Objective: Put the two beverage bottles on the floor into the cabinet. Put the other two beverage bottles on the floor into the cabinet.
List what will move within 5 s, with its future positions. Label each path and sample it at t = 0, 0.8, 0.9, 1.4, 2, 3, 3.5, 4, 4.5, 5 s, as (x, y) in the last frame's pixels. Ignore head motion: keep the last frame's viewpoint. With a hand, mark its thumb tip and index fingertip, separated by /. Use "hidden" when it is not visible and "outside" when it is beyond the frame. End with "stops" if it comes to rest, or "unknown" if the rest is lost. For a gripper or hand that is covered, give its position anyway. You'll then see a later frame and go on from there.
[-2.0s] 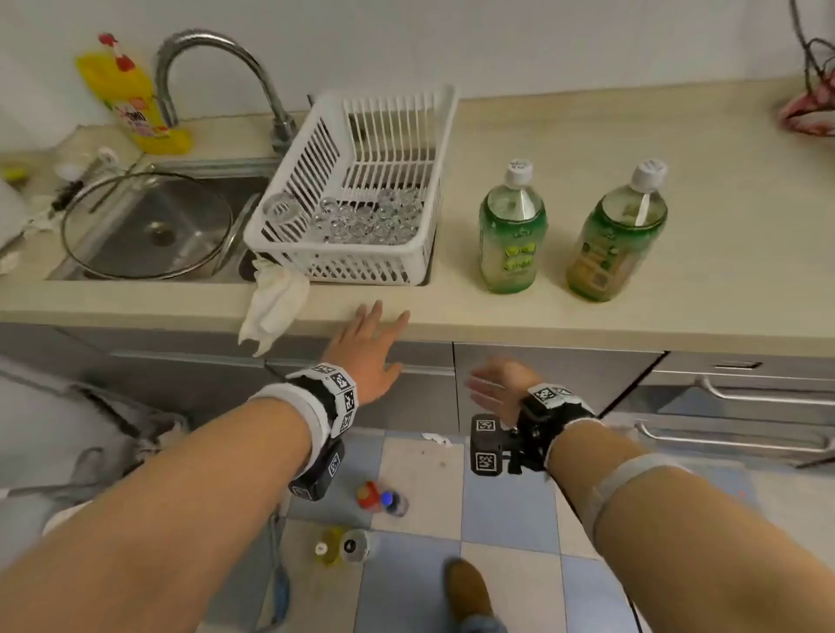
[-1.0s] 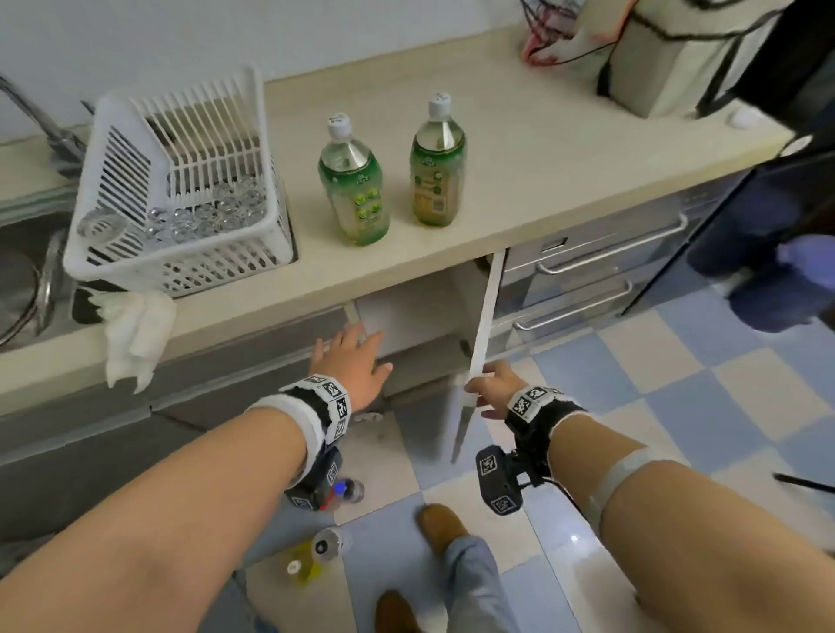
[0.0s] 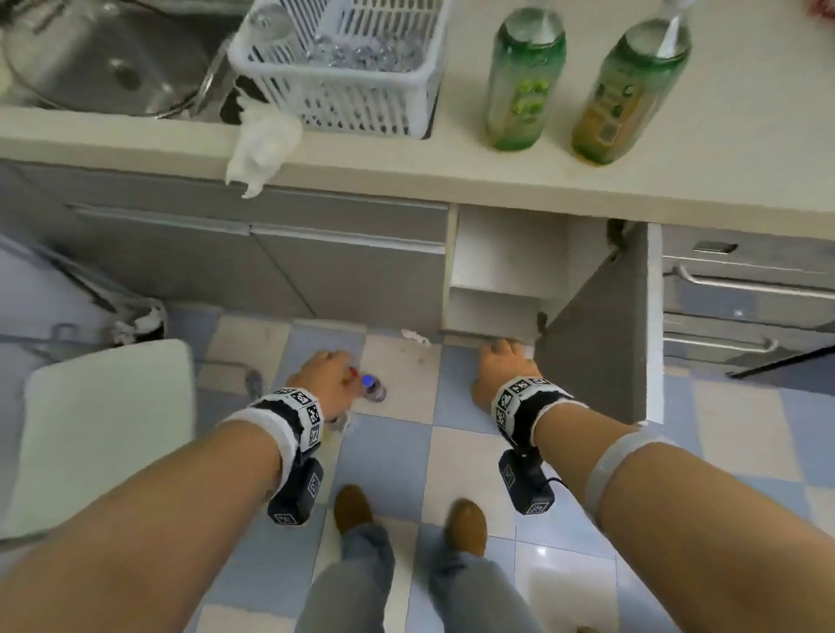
yellow drink bottle with white cap: (312, 422) (312, 422) (311, 421) (310, 422) (432, 340) (493, 237) (479, 231) (485, 244) stops
white-label bottle with black cap: (337, 419) (337, 419) (335, 419) (344, 407) (510, 351) (528, 233) (513, 216) (514, 208) stops
Pepsi bottle with blue cap: (373, 388) (373, 388) (373, 388) (373, 388) (373, 388) (373, 388) (373, 388) (373, 388) (373, 388) (384, 367)
left hand: (364, 379)/(355, 365) (318, 443)/(288, 413) (322, 443)/(296, 411) (325, 440)/(304, 411) (440, 371)/(432, 327) (506, 242)/(483, 219) (485, 241)/(469, 210) (422, 341)/(422, 340) (347, 394)/(340, 362) (361, 390)/(355, 369)
right hand: (482, 383)/(485, 352) (339, 441)/(345, 404) (336, 441)/(338, 407) (338, 426)/(346, 399) (488, 363)/(522, 358) (514, 242)/(542, 229) (511, 238)/(531, 216) (432, 314)/(440, 331) (376, 399)/(369, 373) (382, 376)/(380, 359)

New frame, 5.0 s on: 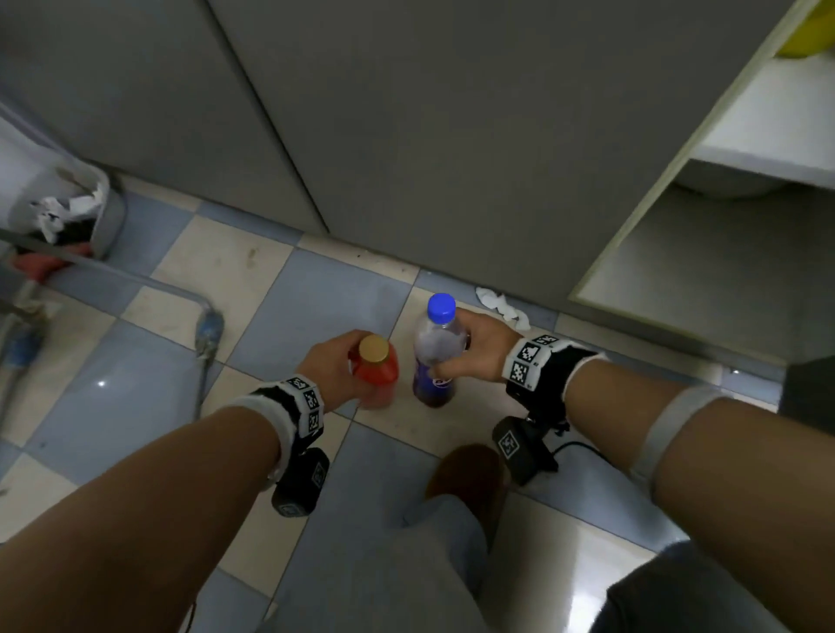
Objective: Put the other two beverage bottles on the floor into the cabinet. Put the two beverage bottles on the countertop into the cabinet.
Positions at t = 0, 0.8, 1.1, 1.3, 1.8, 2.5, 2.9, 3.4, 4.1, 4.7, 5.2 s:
red bottle with gold cap: (374, 372) outside outside outside outside outside stops
Pepsi bottle with blue cap: (437, 352) outside outside outside outside outside stops
left hand: (377, 391)/(375, 344) outside outside outside outside unknown
right hand: (430, 372)/(432, 333) outside outside outside outside unknown

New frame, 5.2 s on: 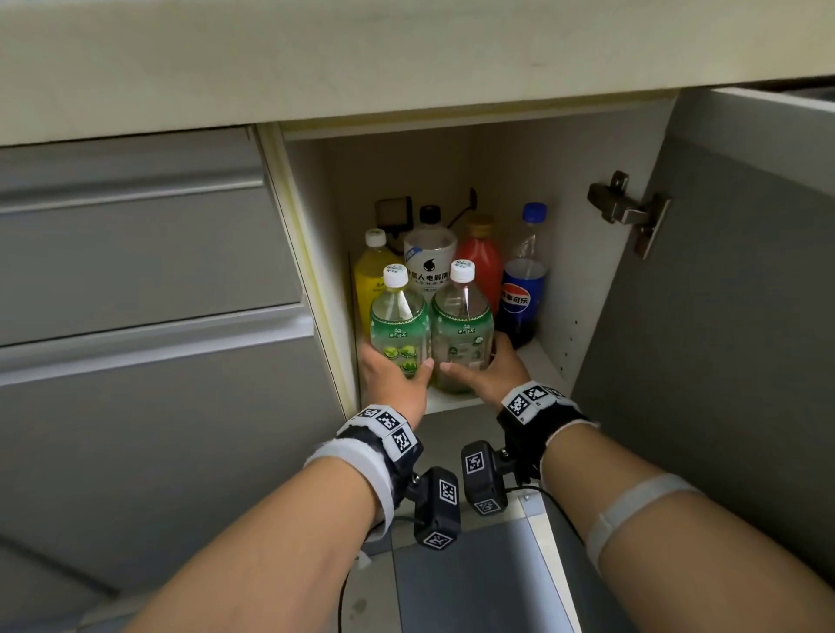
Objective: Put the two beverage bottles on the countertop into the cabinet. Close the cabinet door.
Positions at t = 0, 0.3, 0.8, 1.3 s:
gray cabinet door: (718, 339) (718, 339) (718, 339) (599, 428)
left hand: (431, 362)/(368, 342) (432, 387)/(369, 344) (385, 419)/(378, 383) (116, 357)/(227, 331)
right hand: (441, 371)/(473, 334) (474, 380)/(499, 361) outside/(710, 260) outside

